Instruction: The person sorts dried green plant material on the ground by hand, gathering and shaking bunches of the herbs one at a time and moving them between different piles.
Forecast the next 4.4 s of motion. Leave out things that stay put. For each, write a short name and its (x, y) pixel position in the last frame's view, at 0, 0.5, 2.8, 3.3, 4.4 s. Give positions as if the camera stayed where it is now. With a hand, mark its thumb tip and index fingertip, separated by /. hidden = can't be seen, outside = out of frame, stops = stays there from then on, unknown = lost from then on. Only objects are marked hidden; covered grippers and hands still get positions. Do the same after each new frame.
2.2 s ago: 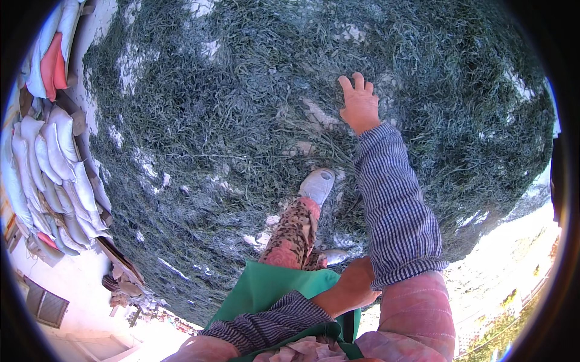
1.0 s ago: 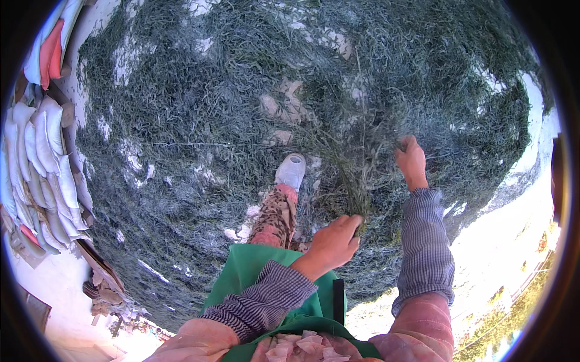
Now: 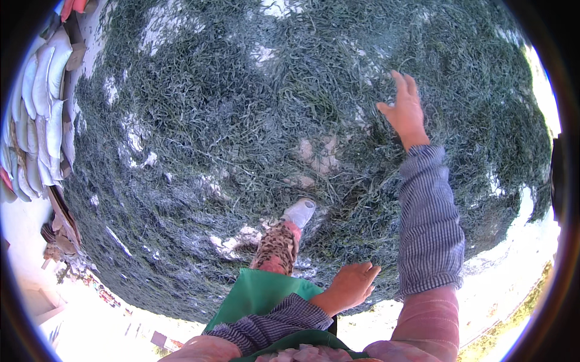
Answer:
bunch of dried green herbs: hidden (341, 161) (403, 344) hidden hidden
left hand: (370, 288)/(378, 269) (375, 285)/(378, 268) outside (239, 342)/(241, 321) (195, 235)/(211, 233)
right hand: (384, 104)/(397, 73) (356, 167)/(345, 149) outside (365, 334)/(380, 322) (220, 268)/(216, 254)

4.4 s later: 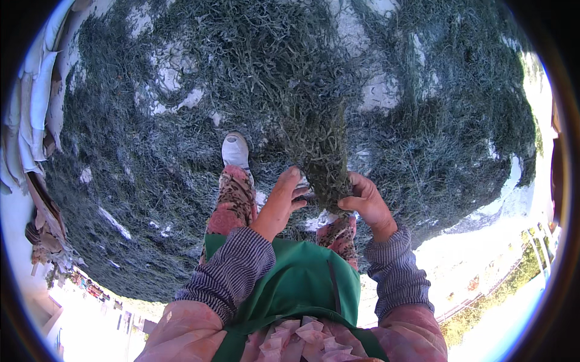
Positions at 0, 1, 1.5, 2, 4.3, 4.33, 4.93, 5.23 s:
bunch of dried green herbs: (322, 158) (330, 160) (334, 171) (320, 178) hidden hidden (397, 323) (409, 277)
left hand: (296, 173)/(303, 173) (287, 182)/(269, 162) (320, 215)/(315, 192) (318, 251)/(320, 227) unknown
right hand: (342, 203)/(336, 188) (423, 170)/(419, 168) (390, 164)/(389, 172) (323, 116)/(339, 104) unknown

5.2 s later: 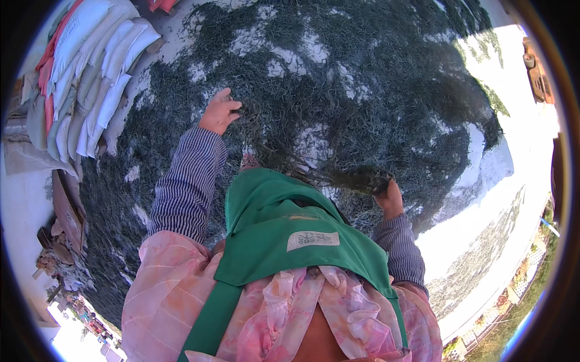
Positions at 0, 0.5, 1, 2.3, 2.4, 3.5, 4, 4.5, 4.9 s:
bunch of dried green herbs: hidden hidden hidden (241, 85) (232, 82) (255, 110) hidden hidden hidden
bunch of dried green herbs: hidden hidden hidden hidden hidden hidden hidden (185, 100) (188, 112)
left hand: (235, 104)/(225, 93) (206, 103)/(199, 98) (236, 159)/(236, 150) (232, 150)/(233, 142) (233, 148)/(234, 141) (238, 151)/(239, 142) (230, 143)/(230, 137) (209, 133)/(209, 127) (201, 127)/(202, 121)
right hand: (385, 175)/(379, 172) (379, 132)/(379, 130) (244, 100)/(252, 84) (244, 90)/(246, 86) (235, 81)/(235, 79) (259, 124)/(261, 121) (259, 94)/(260, 90) (195, 113)/(194, 110) (184, 108)/(187, 101)

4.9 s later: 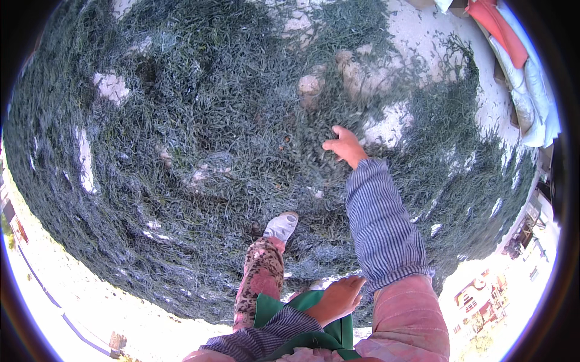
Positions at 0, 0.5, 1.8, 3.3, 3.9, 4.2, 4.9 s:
bunch of dried green herbs: (324, 149) (403, 164) (351, 349) hidden hidden hidden hidden
bunch of dried green herbs: hidden hidden hidden hidden (353, 19) (340, 27) (347, 38)
left hand: (358, 295)/(363, 279) (347, 291)/(352, 275) outside/(345, 361) (302, 315)/(296, 265) (233, 251)/(248, 231) (253, 235)/(267, 213) (258, 231)/(276, 202)
right hand: (333, 142)/(340, 128) (427, 162)/(419, 153) (347, 352)/(350, 340) (327, 351)/(327, 344) (337, 60)/(352, 49) (294, 66)/(307, 53) (357, 63)/(360, 62)

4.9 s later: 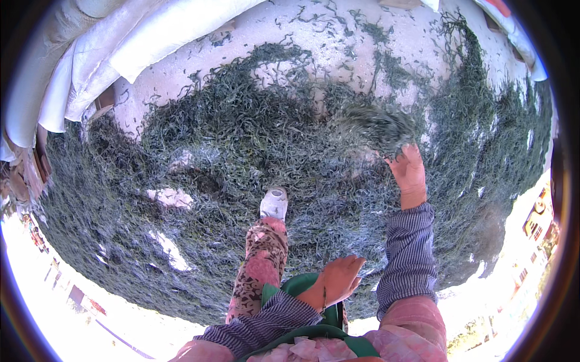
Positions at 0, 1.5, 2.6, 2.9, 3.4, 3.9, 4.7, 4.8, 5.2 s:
bunch of dried green herbs: hidden (274, 164) (228, 158) (346, 112) (320, 283) hidden hidden hidden hidden
bunch of dried green herbs: hidden hidden hidden hidden hidden hidden (172, 156) (159, 179) (180, 214)
left hand: (357, 279)/(363, 260) (362, 288)/(367, 275) (357, 276)/(359, 255) (353, 267)/(354, 246) (304, 249)/(314, 240) (275, 291)/(274, 271) (160, 228)/(160, 214) (150, 222)/(158, 215) (170, 244)/(169, 237)
right hand: (392, 144)/(393, 135) (303, 166)/(298, 155) (252, 146)/(251, 132) (352, 128)/(349, 123) (324, 315)/(316, 307) (429, 257)/(438, 244) (177, 161)/(181, 144) (163, 186)/(171, 173) (203, 180)/(221, 176)

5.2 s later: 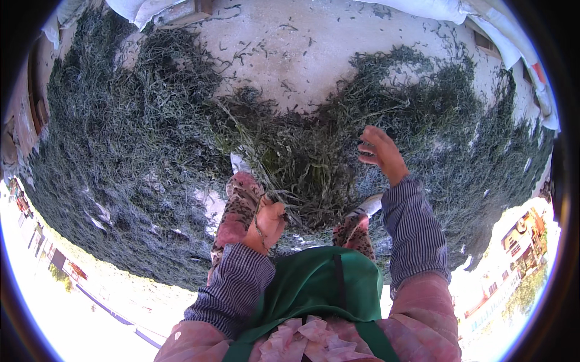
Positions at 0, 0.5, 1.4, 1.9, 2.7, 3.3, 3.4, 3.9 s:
bunch of dried green herbs: (304, 172) (312, 171) (300, 178) (378, 231) hidden hidden hidden hidden
bunch of dried green herbs: (390, 91) (394, 96) (384, 169) (461, 264) outside outside outside outside
left hand: (283, 209)/(282, 200) (287, 200)/(291, 188) (281, 212)/(285, 202) (375, 270)/(399, 188) unknown
right hand: (362, 139)/(361, 138) (422, 101)/(417, 99) (401, 199)/(397, 192) (486, 266)/(490, 244) outside outside outside outside

